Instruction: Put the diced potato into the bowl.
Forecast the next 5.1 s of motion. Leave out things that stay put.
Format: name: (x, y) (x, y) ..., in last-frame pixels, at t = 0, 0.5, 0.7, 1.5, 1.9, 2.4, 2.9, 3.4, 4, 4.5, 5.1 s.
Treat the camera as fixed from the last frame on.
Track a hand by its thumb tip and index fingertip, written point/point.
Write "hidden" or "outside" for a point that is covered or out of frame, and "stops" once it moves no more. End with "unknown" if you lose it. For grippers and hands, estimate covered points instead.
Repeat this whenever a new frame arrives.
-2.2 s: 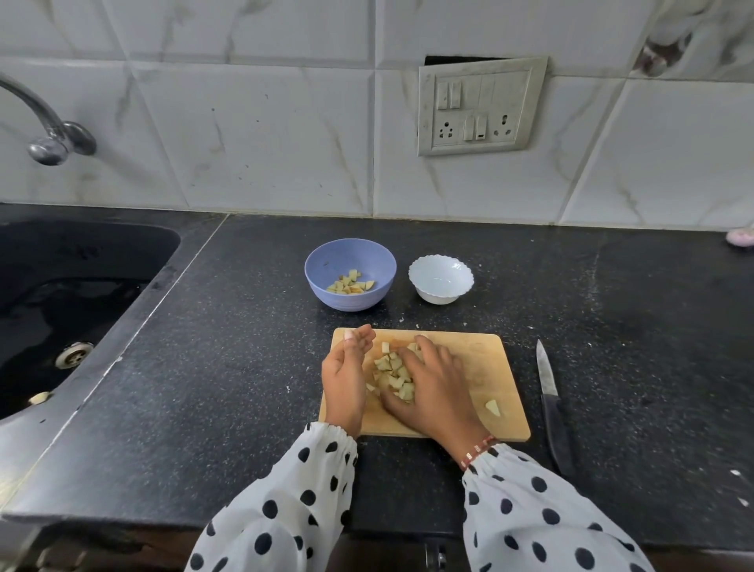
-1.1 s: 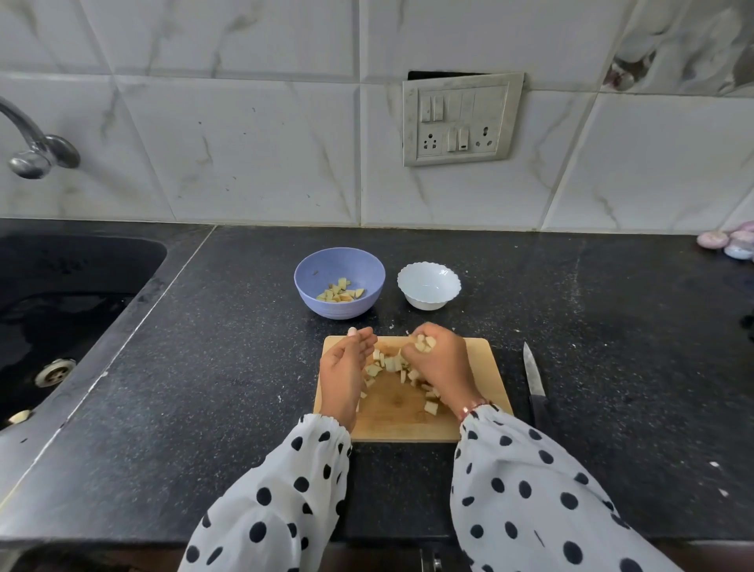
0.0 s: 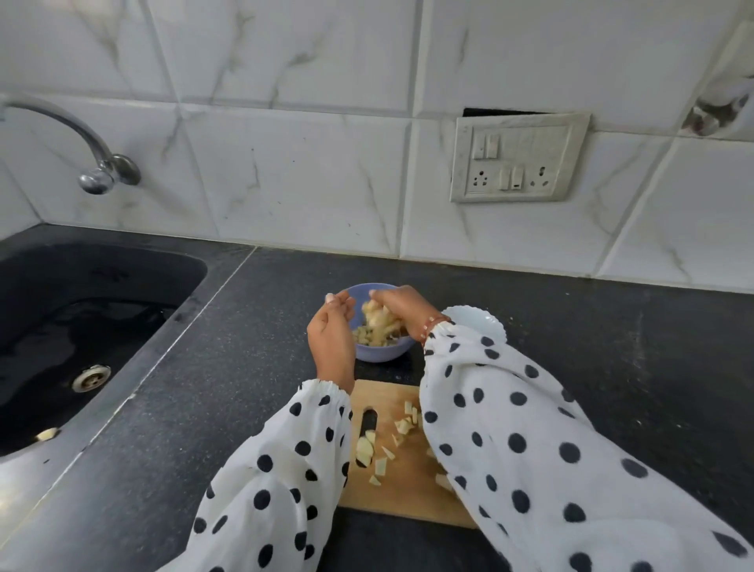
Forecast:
diced potato pieces: (379, 318) (375, 332) (375, 332) (375, 332) (375, 332) (375, 332) (375, 332) (375, 332) (451, 448) (428, 435) (410, 410)
left hand: (329, 295)/(347, 292) (336, 312)/(357, 311) (333, 339)/(358, 334) (320, 391)/(347, 389) (312, 395)/(339, 390) (326, 399)/(353, 400) (324, 402)/(352, 402) (365, 402)/(389, 403) (338, 402)/(369, 402) (371, 394)/(397, 396) (374, 394)/(398, 395)
right hand: (373, 294)/(371, 305) (389, 295)/(385, 294) (396, 331)/(389, 337) (353, 457)/(362, 437) (392, 423)/(399, 414) (369, 436)/(372, 430) (390, 407)/(392, 414) (479, 453)/(505, 426) (375, 461)/(401, 411) (404, 473)/(442, 392) (421, 427)/(432, 419)

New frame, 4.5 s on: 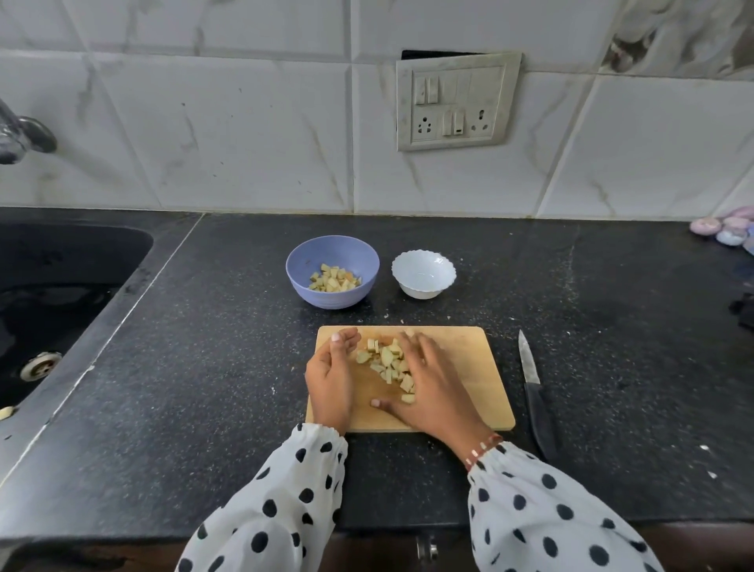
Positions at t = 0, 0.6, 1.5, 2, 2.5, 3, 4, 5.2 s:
diced potato pieces: (390, 363) (373, 346) (359, 243) (334, 275) (334, 275) (375, 351) (392, 351) (332, 275)
left hand: (334, 333)/(358, 332) (337, 334)/(359, 331) (294, 216)/(317, 220) (286, 232)/(309, 234) (324, 292)/(349, 291) (319, 341)/(332, 328) (310, 343)/(327, 332) (311, 305)/(333, 303)
right hand: (371, 397)/(399, 325) (384, 360)/(393, 351) (340, 225)/(341, 233) (327, 255)/(340, 262) (413, 313)/(427, 322) (402, 340)/(387, 323) (391, 327)/(398, 346) (358, 243)/(360, 253)

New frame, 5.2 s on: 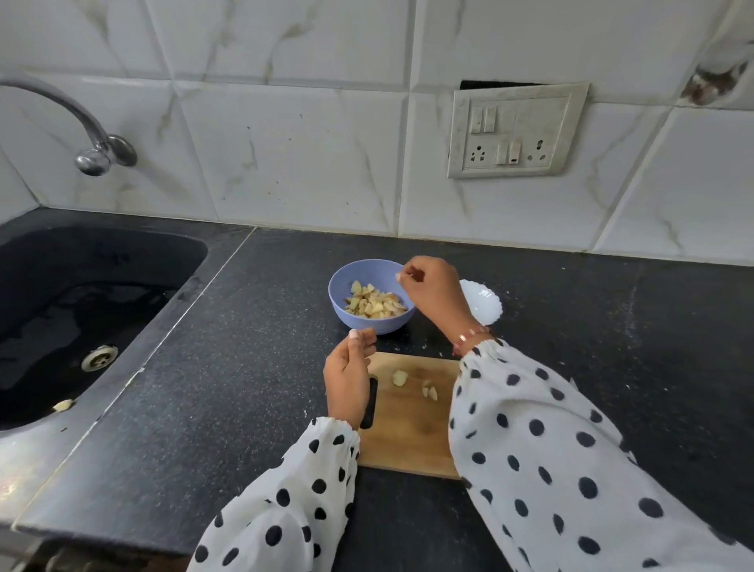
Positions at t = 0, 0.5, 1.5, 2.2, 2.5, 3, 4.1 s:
diced potato pieces: (375, 303) (405, 381) (431, 376) (379, 305) stops
left hand: (352, 331)/(373, 330) (368, 350)/(389, 351) (360, 352)/(384, 353) (362, 329)/(380, 329) (368, 332)/(385, 333) (347, 321)/(341, 305) (358, 313)/(351, 290)
right hand: (404, 273)/(405, 282) (425, 363)/(406, 363) (431, 370)/(425, 372) (401, 290)/(383, 280) (394, 288)/(391, 283) (403, 332)/(393, 305) (478, 328)/(473, 322)

